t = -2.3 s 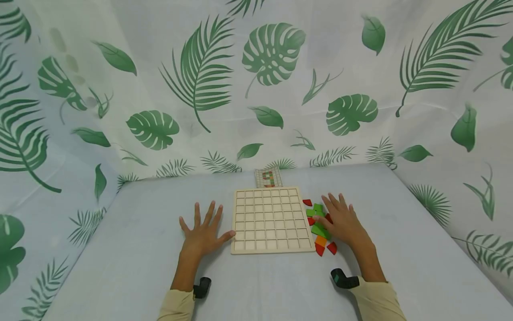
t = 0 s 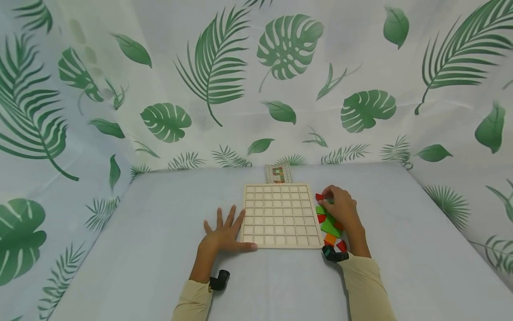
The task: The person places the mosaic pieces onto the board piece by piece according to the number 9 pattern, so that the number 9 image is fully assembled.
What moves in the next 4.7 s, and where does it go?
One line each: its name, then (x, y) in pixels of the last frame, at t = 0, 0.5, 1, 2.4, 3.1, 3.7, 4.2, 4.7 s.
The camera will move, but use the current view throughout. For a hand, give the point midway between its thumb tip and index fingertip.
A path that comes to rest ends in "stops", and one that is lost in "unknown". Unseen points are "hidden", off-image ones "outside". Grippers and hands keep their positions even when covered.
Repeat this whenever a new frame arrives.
red quarter-circle mosaic piece: (320, 197) (320, 196) (323, 192) (312, 195) (302, 195) (288, 198) (280, 197) (273, 195)
right hand: (330, 198) (329, 197) (328, 192) (320, 195) (310, 195) (297, 198) (289, 196) (282, 193)

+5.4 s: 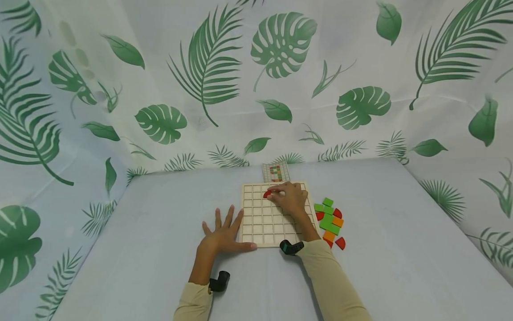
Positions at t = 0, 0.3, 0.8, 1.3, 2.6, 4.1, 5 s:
right hand: (277, 191) (276, 191) (276, 191) (276, 191) (278, 191) (288, 190) (317, 189)

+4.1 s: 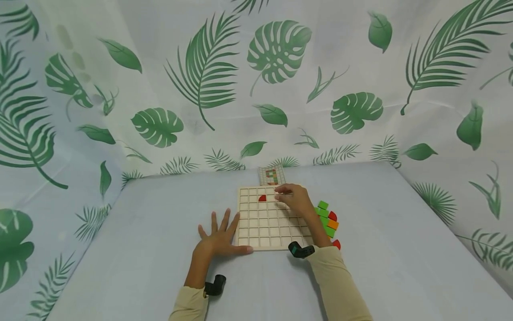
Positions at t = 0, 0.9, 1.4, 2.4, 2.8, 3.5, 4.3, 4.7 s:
green square mosaic piece: (323, 205) (323, 205) (323, 205) (322, 202) (322, 201) (318, 199) (308, 198) (300, 196)
right hand: (284, 193) (312, 192) (325, 196) (328, 199) (328, 200) (324, 198) (315, 197) (306, 196)

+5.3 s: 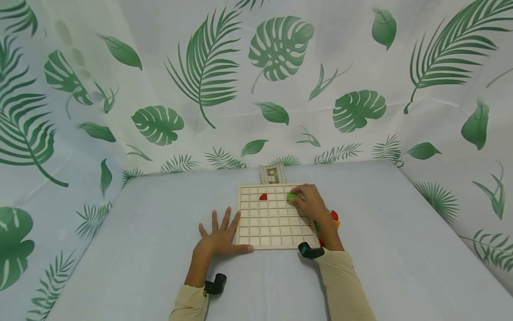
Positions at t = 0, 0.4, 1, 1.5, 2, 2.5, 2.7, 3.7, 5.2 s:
green square mosaic piece: (291, 196) (285, 197) (277, 196) (274, 195) stops
right hand: (298, 196) (292, 197) (284, 196) (282, 195) (279, 194) (278, 194) (279, 194) (278, 195) (287, 194)

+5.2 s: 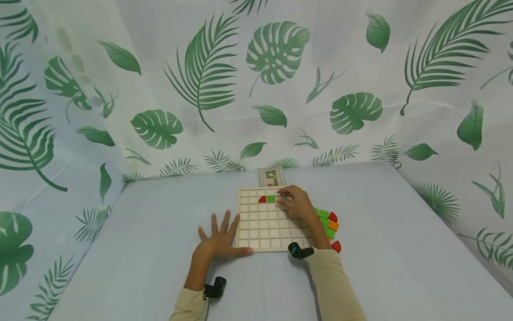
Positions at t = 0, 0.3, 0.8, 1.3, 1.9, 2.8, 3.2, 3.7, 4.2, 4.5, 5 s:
red quarter-circle mosaic piece: (333, 218) (333, 218) (333, 218) (333, 218) (334, 216) (333, 210) stops
right hand: (286, 196) (296, 194) (316, 196) (331, 202) (337, 211) stops

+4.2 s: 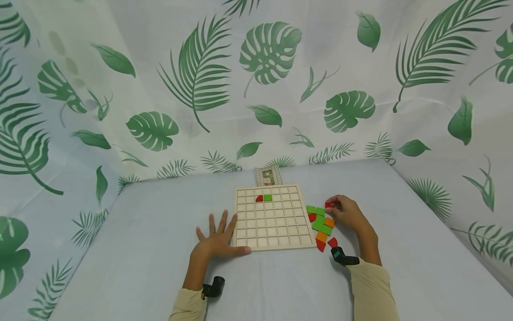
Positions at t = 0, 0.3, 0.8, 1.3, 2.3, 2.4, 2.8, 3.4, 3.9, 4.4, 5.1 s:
red quarter-circle mosaic piece: (329, 205) (329, 204) (329, 204) (326, 203) (296, 198) (295, 197) (291, 198) (286, 197) (281, 195) stops
right hand: (334, 206) (334, 206) (333, 206) (331, 204) (301, 199) (300, 199) (296, 198) (291, 198) (286, 197) (284, 196) (281, 197)

